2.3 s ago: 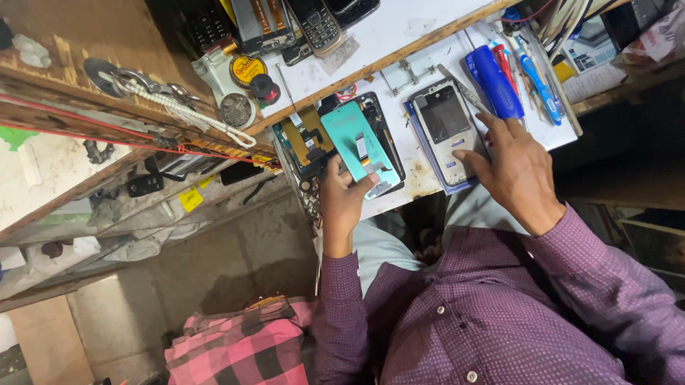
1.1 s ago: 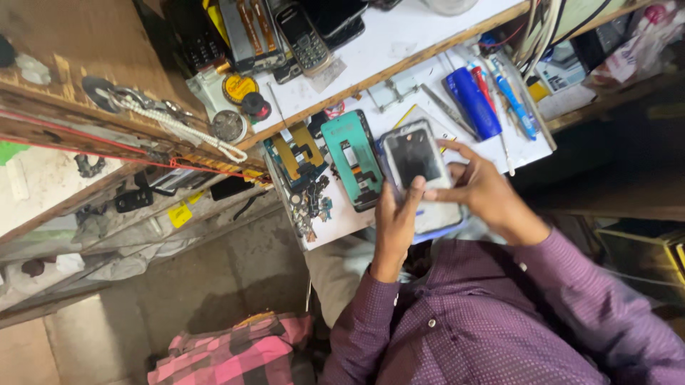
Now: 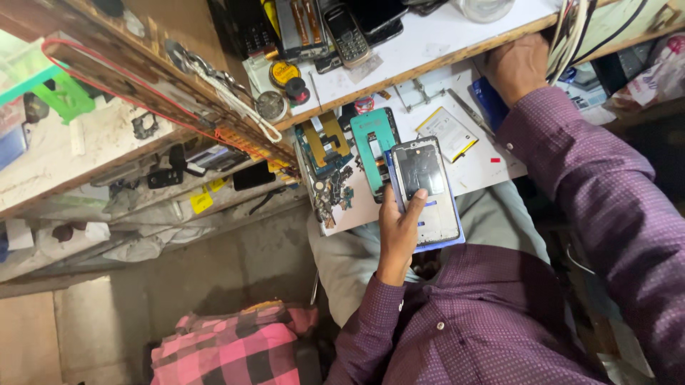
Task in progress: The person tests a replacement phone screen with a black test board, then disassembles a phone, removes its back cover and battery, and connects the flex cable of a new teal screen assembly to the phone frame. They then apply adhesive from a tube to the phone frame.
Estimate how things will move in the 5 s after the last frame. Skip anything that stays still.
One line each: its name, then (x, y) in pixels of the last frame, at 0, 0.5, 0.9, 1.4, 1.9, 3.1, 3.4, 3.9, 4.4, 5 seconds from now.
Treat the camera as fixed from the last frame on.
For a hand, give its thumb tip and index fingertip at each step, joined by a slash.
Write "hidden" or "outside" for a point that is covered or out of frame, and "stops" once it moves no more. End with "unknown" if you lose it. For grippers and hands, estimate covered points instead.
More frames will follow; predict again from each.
phone frame with blue back cover: (426, 192) (442, 173) (449, 156) stops
black and white adhesive tube: hidden (490, 82) (515, 143) (448, 194) (434, 210) (421, 210) (406, 206) (391, 206) (393, 207) (424, 209)
small white tube cap: hidden hidden hidden hidden (471, 220) (461, 219) (475, 215) (471, 136) hidden hidden
left hand: (422, 191)/(414, 177) (438, 176)/(422, 163) (447, 165)/(403, 140) (426, 185)/(440, 184) (418, 199)/(427, 204) (404, 203)/(417, 208) (389, 202)/(401, 205) (373, 203)/(386, 205) (376, 203)/(389, 205) (414, 193)/(417, 190)
right hand: (469, 29)/(477, 23) (491, 95)/(500, 81) (534, 173)/(544, 156) (474, 219)/(480, 197) (470, 218)/(465, 227) (464, 222)/(462, 214) (479, 215)/(477, 205) (478, 137)/(481, 128) (470, 149)/(476, 142) (465, 164)/(456, 157)

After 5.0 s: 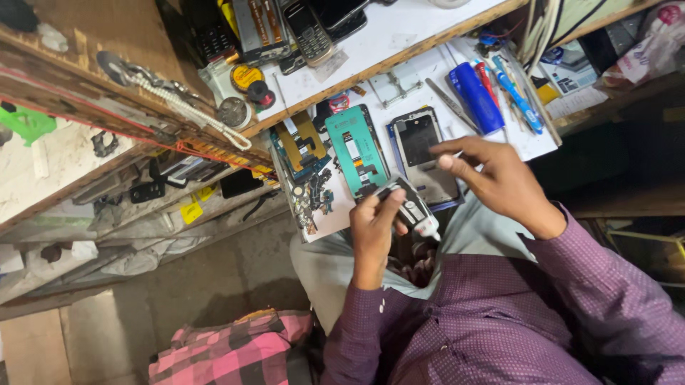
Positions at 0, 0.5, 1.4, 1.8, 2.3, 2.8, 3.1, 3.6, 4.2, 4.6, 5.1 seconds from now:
black and white adhesive tube: (410, 207) (448, 231) (439, 176) (458, 193) (470, 186) (458, 187) (461, 200) (458, 204) (456, 202) (437, 199) (455, 200)
left hand: (399, 192)/(403, 189) (448, 216)/(445, 210) (450, 208)/(443, 184) (448, 212)/(439, 205) (450, 215)/(447, 224) (441, 206)/(443, 226) (446, 211)/(444, 211) (444, 212)/(441, 223) (455, 224)/(449, 226) (434, 216)/(432, 220) (446, 226)/(446, 222)
right hand: (447, 159)/(439, 152) (462, 203)/(448, 195) (467, 196)/(476, 186) (454, 205)/(456, 197) (468, 203)/(461, 208) (456, 210)/(446, 210) (465, 210)/(459, 205) (461, 213)/(453, 213) (467, 211)/(476, 225) (472, 228)/(462, 209) (468, 220)/(468, 201)

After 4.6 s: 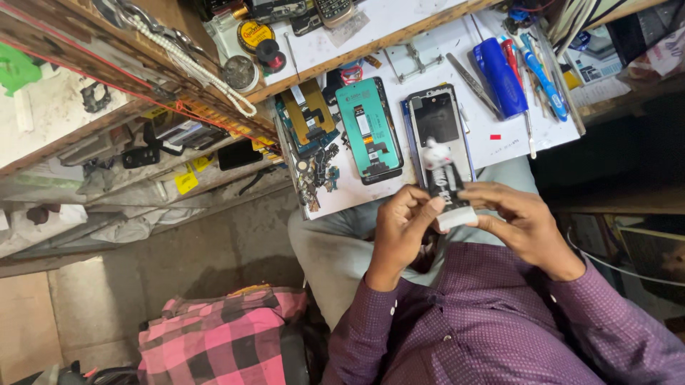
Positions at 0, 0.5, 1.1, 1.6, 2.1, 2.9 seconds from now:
black and white adhesive tube: (445, 184) (464, 186) (474, 198) (503, 150) (471, 148) (492, 144)
left hand: (441, 202)/(438, 205) (452, 212)/(453, 208) (470, 214)/(469, 214) (436, 190)/(431, 174) (432, 181)/(404, 164) (425, 145)/(410, 135)
right hand: (478, 215)/(470, 196) (474, 208)/(476, 188) (487, 228)/(475, 184) (510, 158)/(504, 145) (478, 152)/(476, 143) (502, 145)/(491, 139)

